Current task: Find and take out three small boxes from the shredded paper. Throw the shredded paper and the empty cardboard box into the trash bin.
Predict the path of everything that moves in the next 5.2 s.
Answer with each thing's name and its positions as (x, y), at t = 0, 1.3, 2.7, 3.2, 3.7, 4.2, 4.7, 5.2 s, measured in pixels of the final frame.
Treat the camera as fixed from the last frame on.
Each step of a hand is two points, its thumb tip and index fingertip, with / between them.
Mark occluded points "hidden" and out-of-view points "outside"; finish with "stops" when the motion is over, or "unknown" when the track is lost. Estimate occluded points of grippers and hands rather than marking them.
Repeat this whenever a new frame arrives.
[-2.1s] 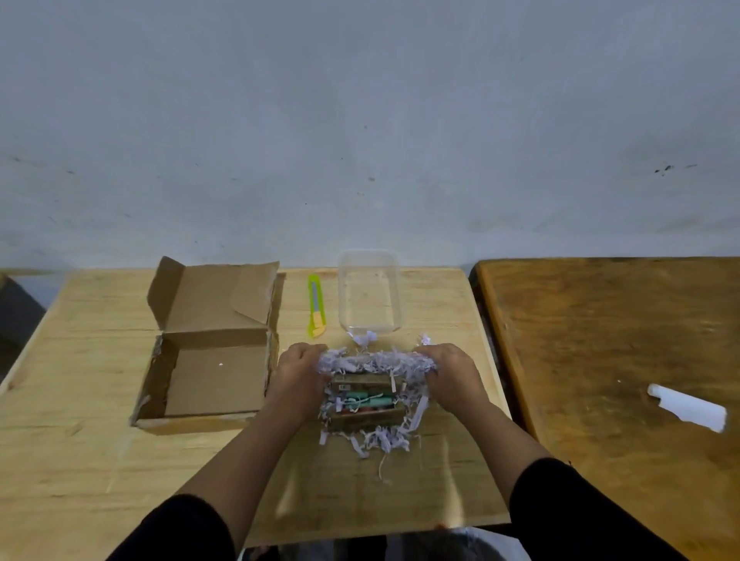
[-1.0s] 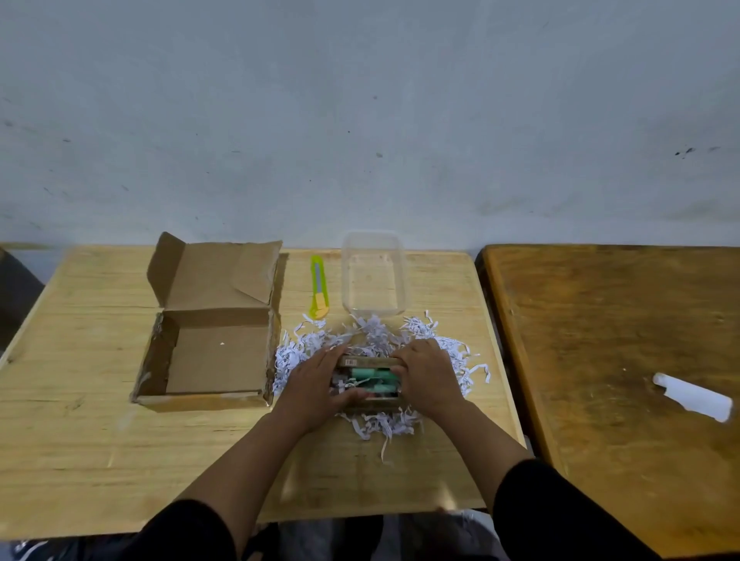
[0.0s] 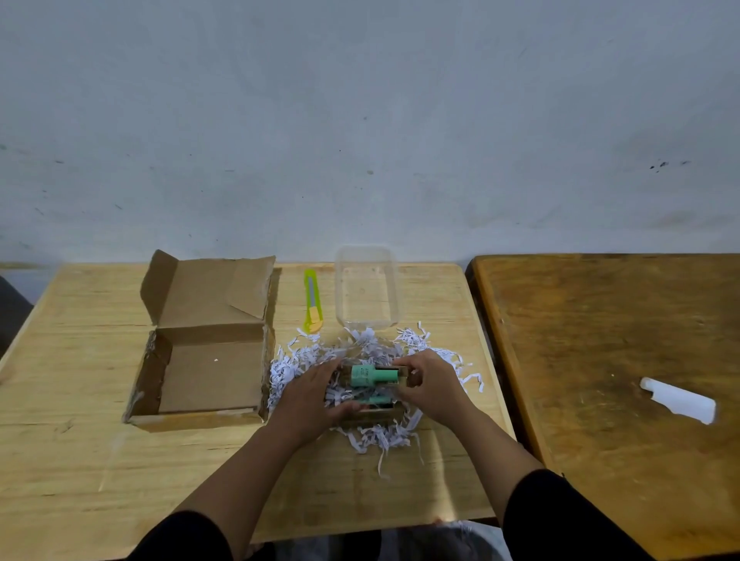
small brown and teal box: (372, 375) (422, 301) (410, 311) stops
small brown and teal box: (375, 411) (375, 411) (374, 410) (389, 364) (443, 320) (432, 304) (438, 298) (438, 298)
pile of white shredded paper: (370, 372) (370, 372) (370, 372) (370, 372) (370, 372) (370, 372) (375, 388) (367, 405)
left hand: (364, 402)/(340, 354) (361, 379)/(351, 352) (341, 428)/(338, 391) (344, 428)/(338, 391) (362, 417)/(358, 395) (375, 393)/(370, 370) (366, 393)/(343, 359) (379, 428)/(369, 356)
right hand: (392, 385)/(391, 360) (435, 311)/(453, 303) (390, 426)/(398, 392) (412, 386)/(409, 390) (464, 335)/(454, 342) (452, 308)/(452, 315) (425, 361)/(448, 332) (375, 431)/(383, 355)

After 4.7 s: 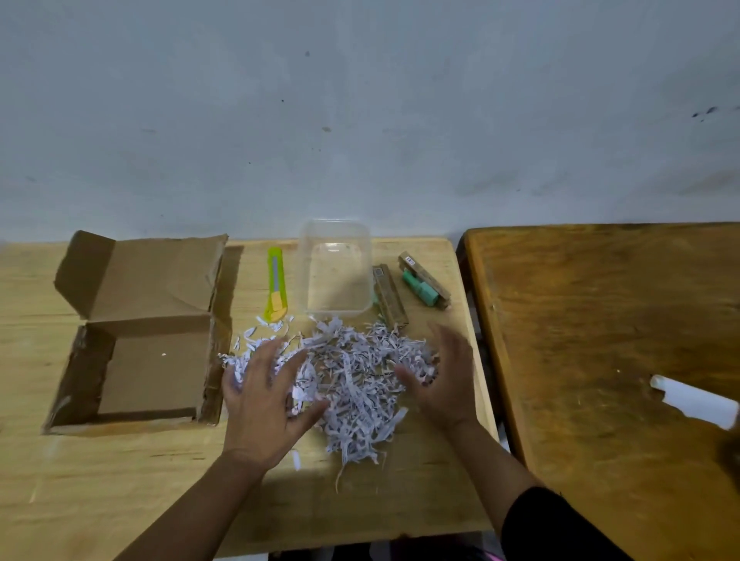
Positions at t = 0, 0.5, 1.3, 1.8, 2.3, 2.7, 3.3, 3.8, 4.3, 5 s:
pile of white shredded paper: (349, 379) (343, 394) (355, 376) (460, 480) outside outside outside stops
left hand: (326, 396)/(305, 354) (339, 435)/(332, 352) (326, 411)/(339, 377) outside outside outside outside (534, 560)/(524, 484) (302, 475)/(273, 413) (310, 393)/(261, 346)
right hand: (393, 361)/(428, 322) (337, 437)/(350, 349) (337, 415)/(348, 377) outside outside outside outside outside/(662, 545) (335, 488)/(386, 423) (321, 448)/(342, 401)

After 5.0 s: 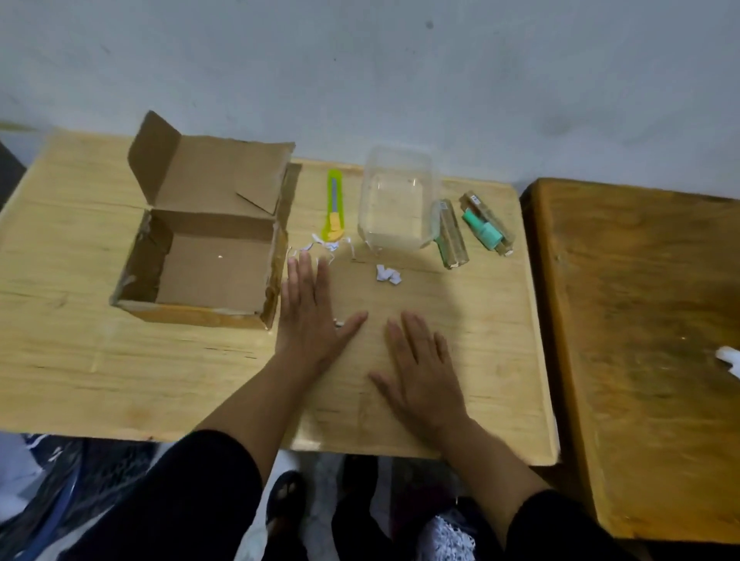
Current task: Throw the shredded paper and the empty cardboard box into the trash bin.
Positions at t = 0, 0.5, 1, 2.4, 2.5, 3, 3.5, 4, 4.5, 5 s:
small white paper scraps: (387, 274) (362, 252) (366, 267) (445, 378) (446, 380) (433, 384) (435, 379) (425, 372) (446, 379) (459, 359)
left hand: (364, 311)/(317, 260) (356, 274)/(330, 234) (367, 301)/(356, 266) (432, 402)/(437, 355) (429, 401)/(436, 352) (377, 356)/(381, 314) stops
right hand: (373, 362)/(391, 325) (360, 294)/(371, 259) (365, 299)/(368, 280) (434, 408)/(461, 369) (424, 416)/(466, 368) (394, 400)/(458, 328) (423, 378)/(443, 346) (411, 370)/(426, 351) (442, 373)/(443, 378) (459, 366)/(468, 342)

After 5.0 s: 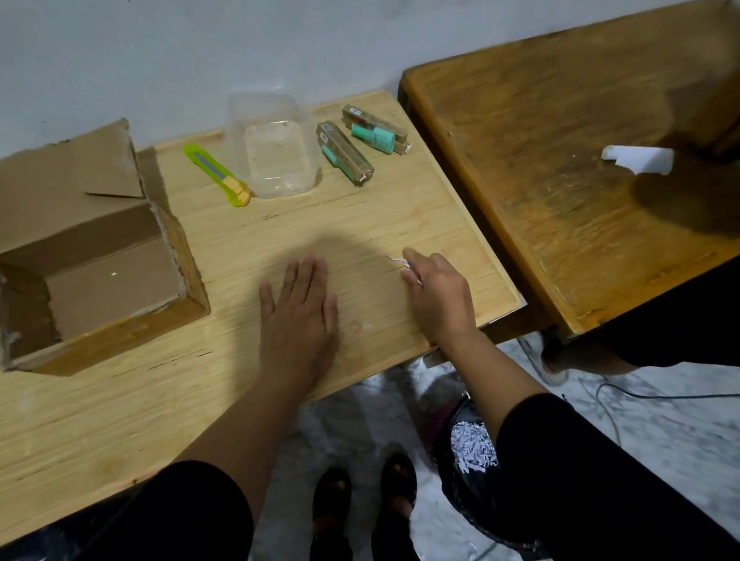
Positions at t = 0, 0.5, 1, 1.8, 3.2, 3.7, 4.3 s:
open cardboard box: (90, 249) (90, 249) (90, 249) (90, 249) (90, 249) (91, 250) (88, 215)
small white paper scraps: (408, 267) (423, 288) (508, 350) hidden hidden hidden hidden
left hand: (330, 295)/(319, 259) (332, 295)/(319, 257) (406, 316)/(391, 277) (429, 332)/(412, 294) outside (74, 354)/outside (52, 320)/outside
right hand: (409, 268)/(407, 244) (422, 284)/(422, 294) (505, 344)/(503, 355) (569, 467)/(584, 436) (99, 203)/(114, 99) (130, 334)/(166, 228) (111, 300)/(150, 192)

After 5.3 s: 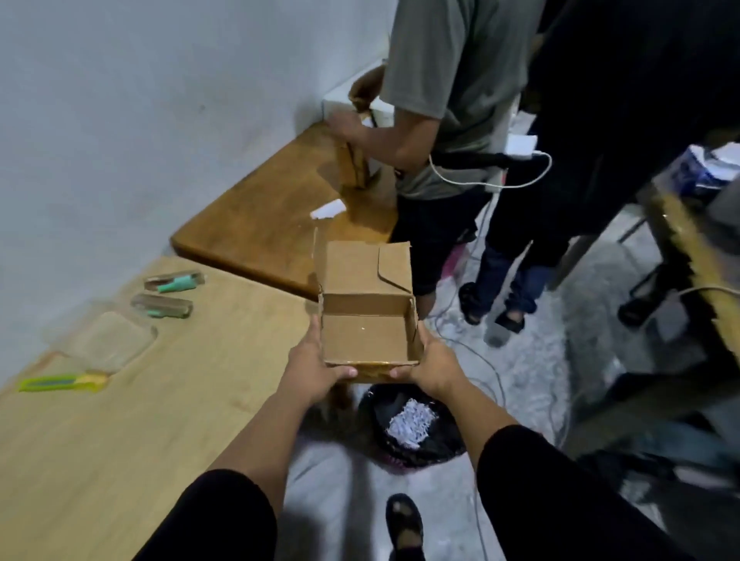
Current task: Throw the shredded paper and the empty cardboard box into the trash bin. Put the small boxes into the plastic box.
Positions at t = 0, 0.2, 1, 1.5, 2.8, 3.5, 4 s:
small brown and teal box: (162, 307) (162, 307) (162, 307) (162, 307) (162, 307) (166, 298) (127, 281)
small brown and teal box: (175, 281) (175, 281) (175, 281) (175, 281) (175, 281) (175, 289) (142, 273)
open cardboard box: (368, 309) (411, 347) (432, 402) (432, 402) hidden hidden hidden
clear plastic box: (102, 338) (102, 338) (102, 338) (102, 338) (102, 338) (116, 324) (115, 323)
left hand: (358, 371)/(312, 310) (408, 390)/(381, 337) (432, 324)/(415, 309) (381, 245)/(354, 223) (131, 344)/(53, 353) (144, 323)/(69, 336) (146, 322)/(69, 337)
right hand: (387, 376)/(416, 319) (437, 400)/(451, 358) (458, 326)/(464, 310) (413, 241)/(418, 211) (169, 304)/(165, 259) (171, 302)/(172, 267) (133, 288)/(140, 251)

